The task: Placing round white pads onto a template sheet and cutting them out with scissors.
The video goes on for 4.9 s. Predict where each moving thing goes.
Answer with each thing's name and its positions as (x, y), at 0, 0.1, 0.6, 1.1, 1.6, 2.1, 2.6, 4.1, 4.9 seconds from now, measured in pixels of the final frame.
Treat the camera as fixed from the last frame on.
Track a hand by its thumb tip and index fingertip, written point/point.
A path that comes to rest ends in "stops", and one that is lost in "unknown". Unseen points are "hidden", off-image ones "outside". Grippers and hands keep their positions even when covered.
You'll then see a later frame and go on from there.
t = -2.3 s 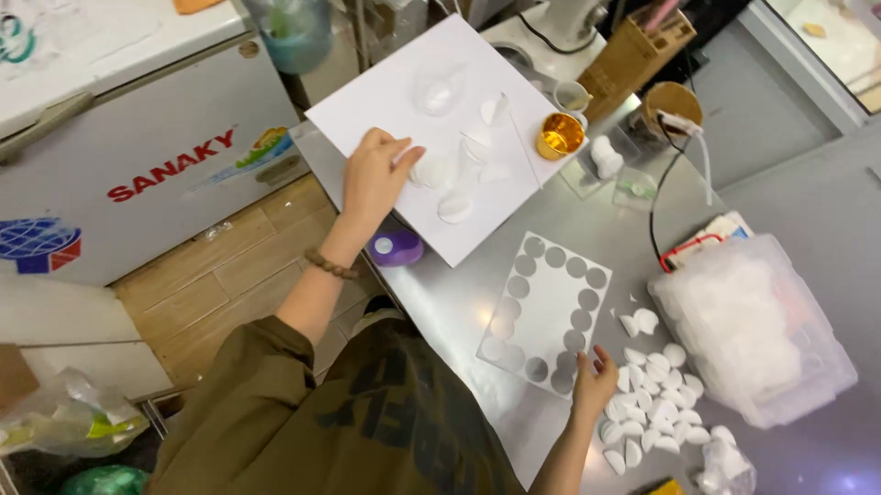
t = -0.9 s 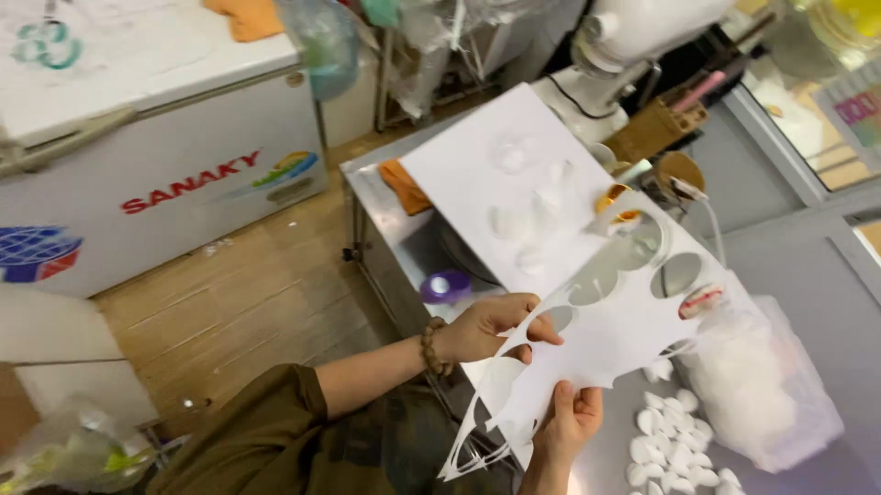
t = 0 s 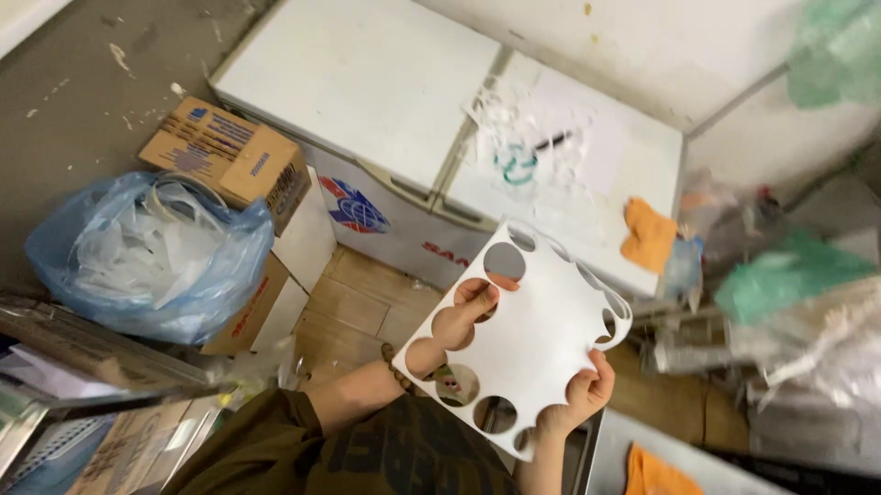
white sheet with round holes: (520, 337) (519, 312) (465, 212) (418, 119) (468, 155) (507, 182) (483, 115) (590, 79) (578, 90)
green-handled scissors: (529, 154) (529, 154) (529, 154) (544, 171) (552, 198) (549, 211) (549, 212) (595, 177) (598, 161)
left hand: (494, 290)/(510, 295) (491, 261)/(506, 263) (468, 197)/(472, 206) (424, 115)/(430, 127) (471, 172)/(477, 166) (511, 181)/(514, 187) (508, 141)/(508, 142) (619, 76)/(613, 105) (602, 96)/(592, 130)
right hand: (593, 371)/(590, 352) (598, 320)/(589, 312) (516, 184)/(513, 179) (514, 189)/(527, 183) (536, 210)/(562, 211) (566, 263)/(543, 240) (543, 247)/(567, 238) (591, 183)/(581, 176) (599, 161)/(581, 160)

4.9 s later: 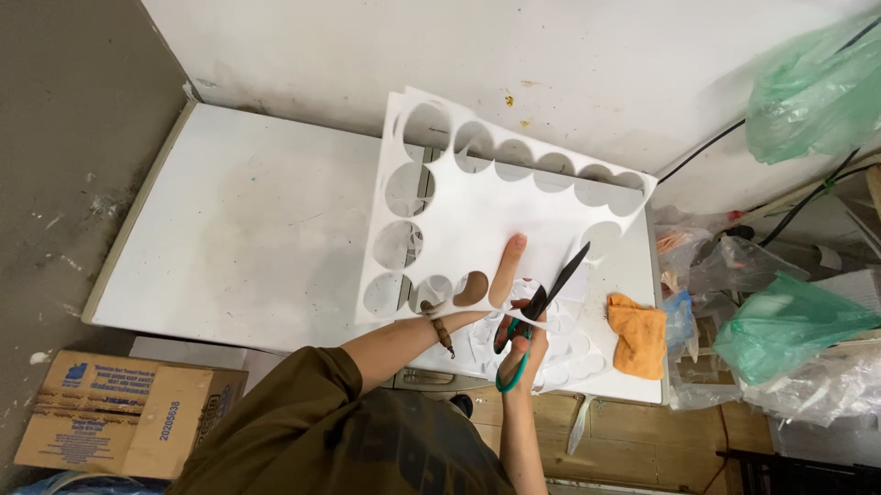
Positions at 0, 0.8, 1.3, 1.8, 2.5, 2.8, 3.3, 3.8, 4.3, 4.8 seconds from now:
white sheet with round holes: (496, 220) (503, 228) (487, 164) (518, 202) (518, 209) (527, 227) (529, 255) (518, 261) (519, 289) (504, 325)
green-handled scissors: (531, 315) (540, 311) (532, 381) (528, 352) (523, 340) (528, 333) (539, 349) (536, 358) (548, 340) (592, 341)
left hand: (519, 240)/(521, 262) (514, 239)/(515, 257) (490, 210)/(488, 208) (500, 251)/(493, 241) (498, 261)/(493, 255) (501, 275)/(495, 271) (504, 301)/(495, 300) (499, 311)/(498, 316) (497, 339)/(488, 335) (472, 331)/(471, 325)
right hand: (526, 342)/(515, 304) (552, 305)/(524, 289) (539, 388)/(514, 376) (538, 374)/(510, 346) (520, 358)/(506, 343) (527, 354)/(511, 326) (544, 366)/(526, 323) (551, 378)/(523, 329) (559, 354)/(535, 315) (543, 335)/(569, 330)

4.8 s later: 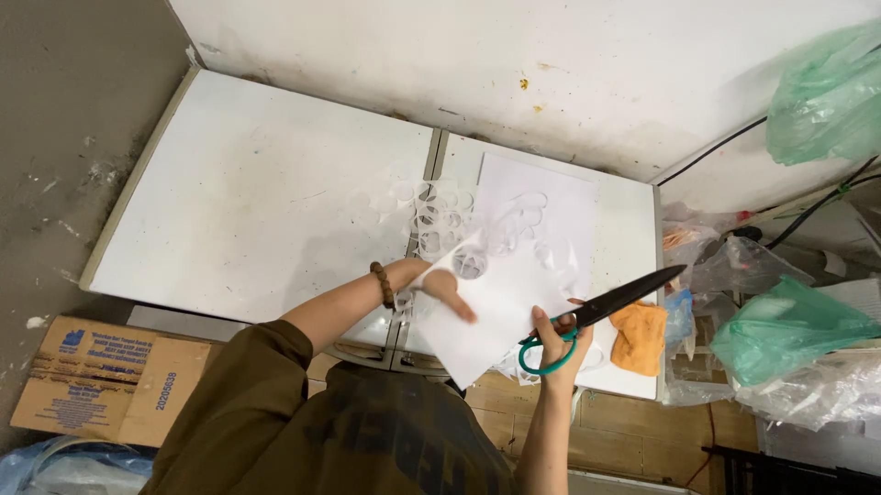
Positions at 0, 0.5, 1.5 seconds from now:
white sheet with round holes: (498, 300) (550, 261) (556, 253)
green-handled scissors: (585, 316) (600, 335) (595, 337)
left hand: (466, 305)/(466, 301) (492, 333)/(497, 293) (535, 319)/(518, 306)
right hand: (537, 310)/(563, 305) (569, 300)/(575, 315) (567, 300)/(592, 307)

